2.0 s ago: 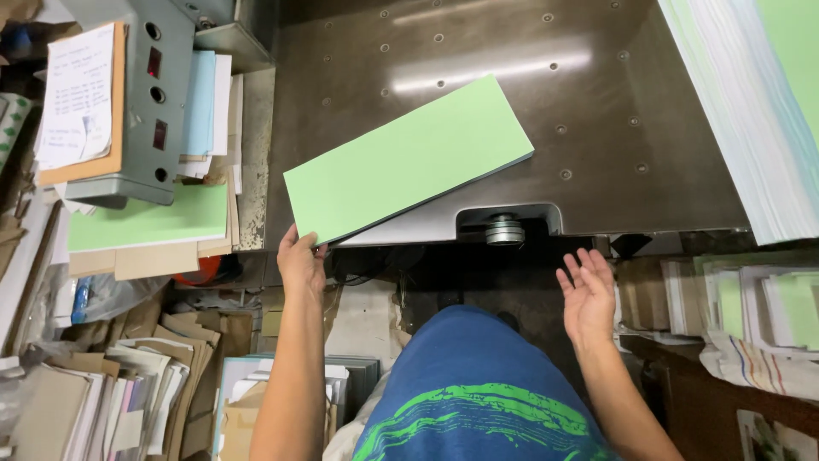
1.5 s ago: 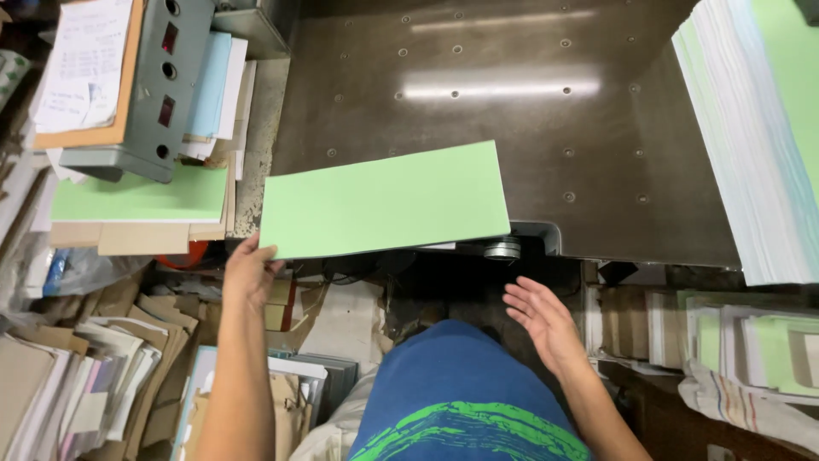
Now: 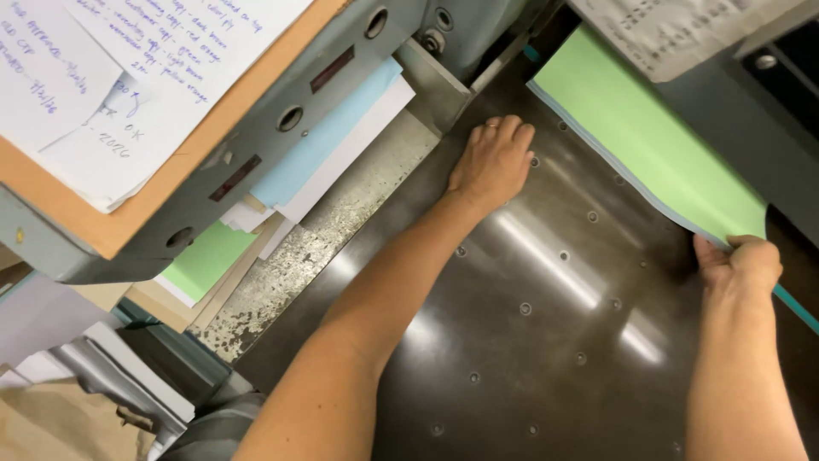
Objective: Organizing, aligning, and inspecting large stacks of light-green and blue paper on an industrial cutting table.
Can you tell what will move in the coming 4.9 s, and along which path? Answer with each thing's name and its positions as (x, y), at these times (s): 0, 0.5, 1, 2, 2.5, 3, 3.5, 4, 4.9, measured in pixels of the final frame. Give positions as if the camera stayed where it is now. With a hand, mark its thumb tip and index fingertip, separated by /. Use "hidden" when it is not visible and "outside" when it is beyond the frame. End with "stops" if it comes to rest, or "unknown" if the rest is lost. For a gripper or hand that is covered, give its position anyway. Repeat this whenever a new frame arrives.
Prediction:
stack of light-green and blue paper: (646, 143) (631, 129) (619, 140) (574, 82) stops
left hand: (530, 154)/(527, 128) (530, 153)/(523, 136) (532, 158)/(529, 144) outside outside outside outside outside outside
right hand: (738, 234)/(732, 220) (728, 214)/(718, 199) (670, 202)/(658, 198) outside outside outside outside outside outside

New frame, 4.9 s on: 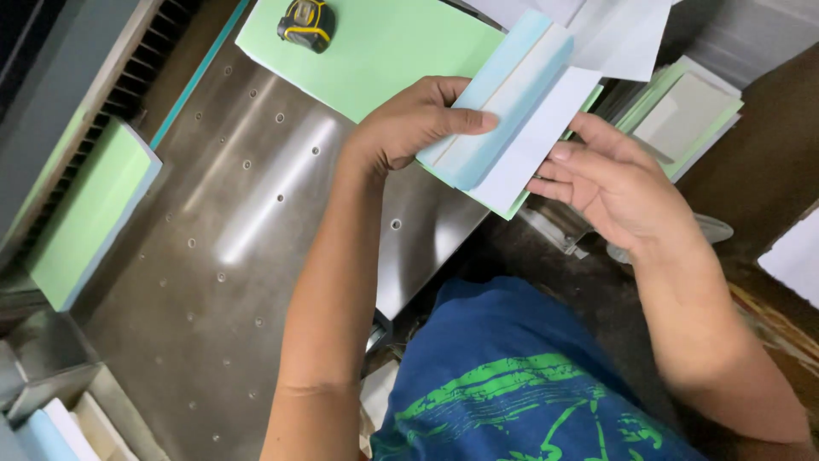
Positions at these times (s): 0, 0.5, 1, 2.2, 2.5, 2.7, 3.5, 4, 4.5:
stack of light-green and blue paper: (416, 70) (400, 66) (396, 56) (460, 74) (496, 137) (501, 212) (274, 334) (218, 323) (207, 349)
yellow and black tape measure: (306, 24) (306, 24) (306, 24) (329, 8) (320, 32) (314, 50) (258, 100) stops
left hand: (492, 123)/(501, 104) (445, 86)/(468, 77) (437, 73)/(464, 79) (330, 13)/(327, 17) outside/(314, 15) (336, 58)/(311, 25) (203, 395)/(200, 392) (150, 438)/(161, 417) (157, 451)/(135, 446)
right hand: (562, 147)/(535, 116) (556, 145)/(532, 115) (572, 85)/(520, 81) (558, 115)/(547, 80) (639, 224)/(628, 186) (648, 292)/(635, 247) (313, 265)/(330, 252) (269, 261)/(263, 251) (237, 286)/(240, 256)

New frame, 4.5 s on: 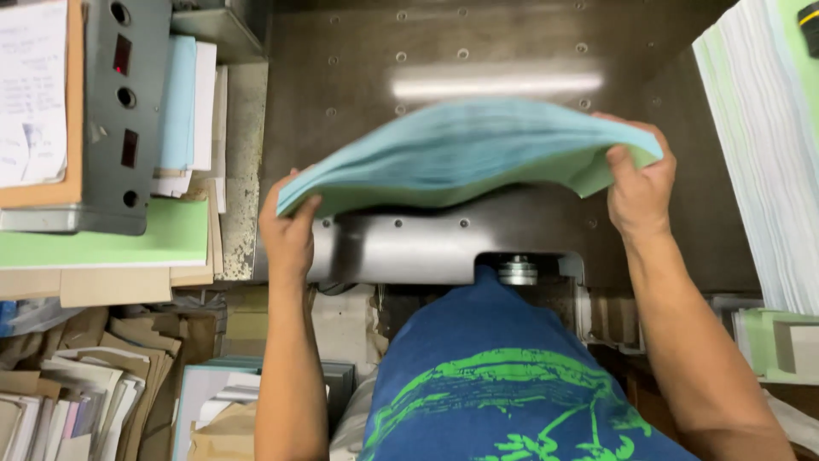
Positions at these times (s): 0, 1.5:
left hand: (323, 186)/(306, 161) (332, 203)/(314, 185)
right hand: (612, 141)/(611, 117) (576, 154)/(583, 137)

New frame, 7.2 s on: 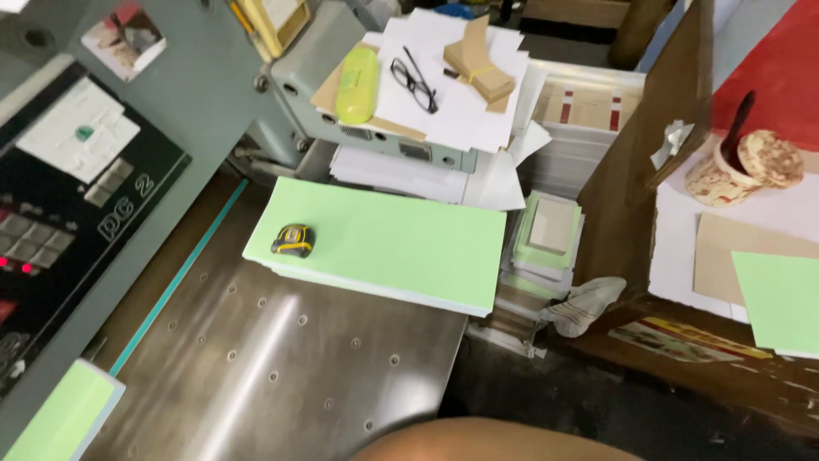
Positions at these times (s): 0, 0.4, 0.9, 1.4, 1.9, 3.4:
left hand: (277, 433)/(278, 439) outside outside outside outside outside
right hand: (204, 360)/(219, 344) outside outside outside outside outside

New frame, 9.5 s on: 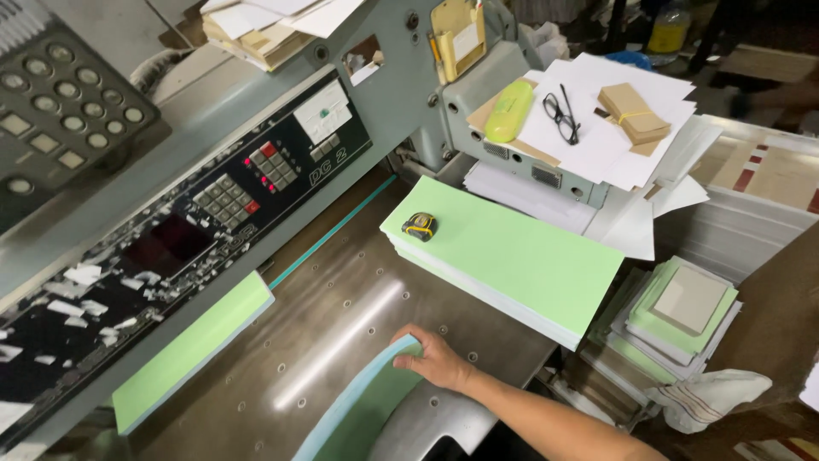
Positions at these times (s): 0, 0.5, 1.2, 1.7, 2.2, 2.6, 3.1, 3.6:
stack of light-green and blue paper: (358, 407) (356, 414) (353, 423) (330, 425) (326, 447) (333, 436) (332, 446) (344, 439)

